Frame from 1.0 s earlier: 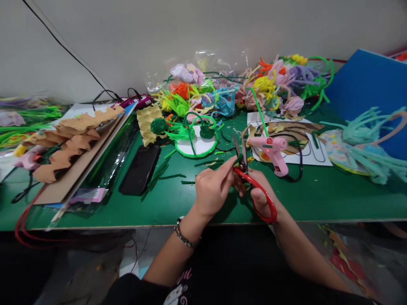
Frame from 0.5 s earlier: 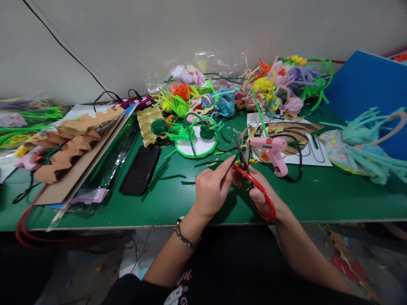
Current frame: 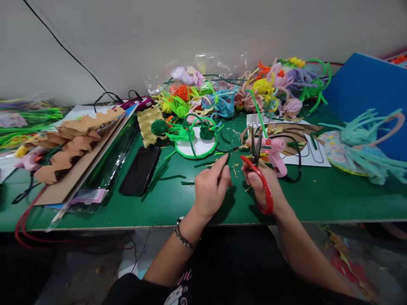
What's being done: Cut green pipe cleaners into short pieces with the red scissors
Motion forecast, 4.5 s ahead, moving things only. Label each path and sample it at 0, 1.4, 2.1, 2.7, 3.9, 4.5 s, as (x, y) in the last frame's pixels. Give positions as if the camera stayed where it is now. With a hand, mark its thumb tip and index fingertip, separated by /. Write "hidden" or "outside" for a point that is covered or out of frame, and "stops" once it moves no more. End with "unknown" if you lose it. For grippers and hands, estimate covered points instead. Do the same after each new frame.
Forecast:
red-handled scissors: (256, 167) (245, 176) (252, 174) (258, 167) (231, 178) (233, 176)
left hand: (227, 169)/(229, 156) (229, 163)/(230, 163) (230, 163)/(231, 165) (227, 161)/(227, 168) (225, 169)/(223, 149) (229, 171)/(226, 143)
right hand: (246, 171)/(242, 176) (249, 184)/(240, 191) (248, 181)/(256, 190) (254, 175)/(251, 181) (218, 183)/(227, 181) (221, 181)/(225, 179)

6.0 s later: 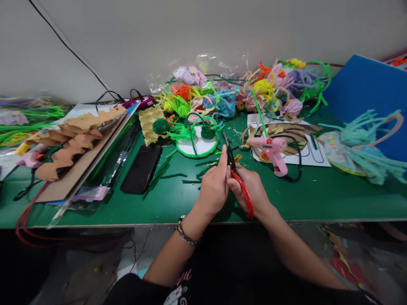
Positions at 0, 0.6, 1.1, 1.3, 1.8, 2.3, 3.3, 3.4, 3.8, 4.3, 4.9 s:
red-handled scissors: (234, 174) (235, 172) (240, 171) (242, 168) (266, 157) (268, 155) (254, 165) (248, 168) (243, 171) (245, 174) (248, 174)
short dark green pipe cleaner: (229, 156) (232, 157) (237, 158) (240, 158) (233, 158) (245, 168) (231, 155) (230, 155) (238, 160) (243, 160) (245, 159)
left hand: (232, 171)/(227, 143) (234, 173)/(230, 144) (239, 177)/(235, 147) (239, 177)/(238, 149) (233, 167)/(235, 149) (241, 173)/(232, 177) (231, 165)/(236, 166) (231, 164)/(235, 158) (236, 171)/(238, 166) (242, 175)/(240, 180) (243, 169)/(241, 178)
right hand: (226, 180)/(225, 179) (227, 179)/(226, 179) (233, 178)/(233, 184) (236, 175)/(236, 181) (254, 157)/(248, 170) (244, 168)/(248, 172) (241, 166)/(240, 169) (236, 171)/(234, 167) (232, 176)/(230, 176) (237, 180)/(233, 181) (240, 181)/(233, 179)

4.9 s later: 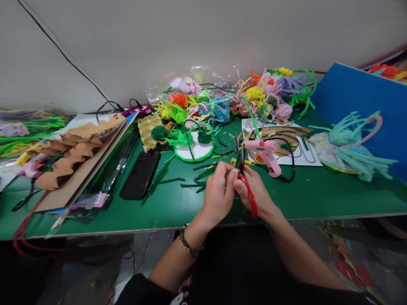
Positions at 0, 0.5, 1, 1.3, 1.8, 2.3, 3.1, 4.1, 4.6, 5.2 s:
right hand: (234, 181)/(229, 181) (237, 181)/(231, 182) (235, 183)/(236, 185) (236, 187)/(233, 182) (237, 184)/(237, 182) (241, 187)/(237, 187) (247, 191)/(235, 187) stops

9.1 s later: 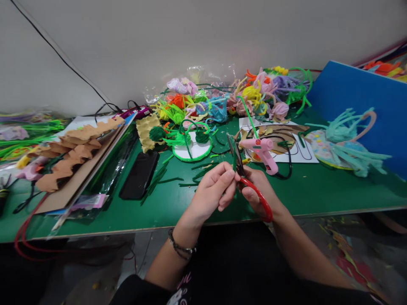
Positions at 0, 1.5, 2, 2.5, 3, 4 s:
red-handled scissors: (243, 177) (244, 177) (243, 176) (244, 177) (243, 176) (255, 165)
right hand: (244, 192)/(236, 186) (253, 190)/(237, 191) (253, 191)/(240, 192) (254, 192)/(238, 190) (251, 192)/(238, 187) (258, 172)/(246, 180)

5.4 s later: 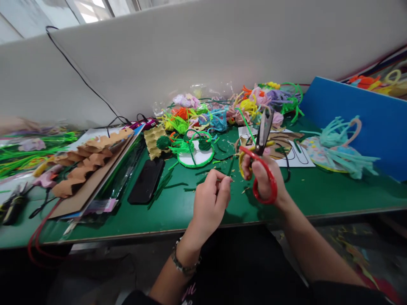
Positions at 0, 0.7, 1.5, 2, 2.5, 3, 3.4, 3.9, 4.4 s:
red-handled scissors: hidden (246, 178) (245, 175) (245, 178) (247, 180) (246, 179) (272, 152) (260, 147) (272, 144)
short dark green pipe cleaner: (231, 167) (243, 163) (241, 160) (241, 162) (242, 165) (240, 165) (240, 171) (238, 168) (236, 168)
left hand: (228, 178)/(228, 187) (240, 177)/(242, 185) (239, 174)/(240, 182) (240, 178)/(240, 185) (241, 178)/(240, 187) (239, 178)/(238, 186) (237, 179)/(236, 189) (235, 179)/(234, 189) (234, 179)/(233, 187)

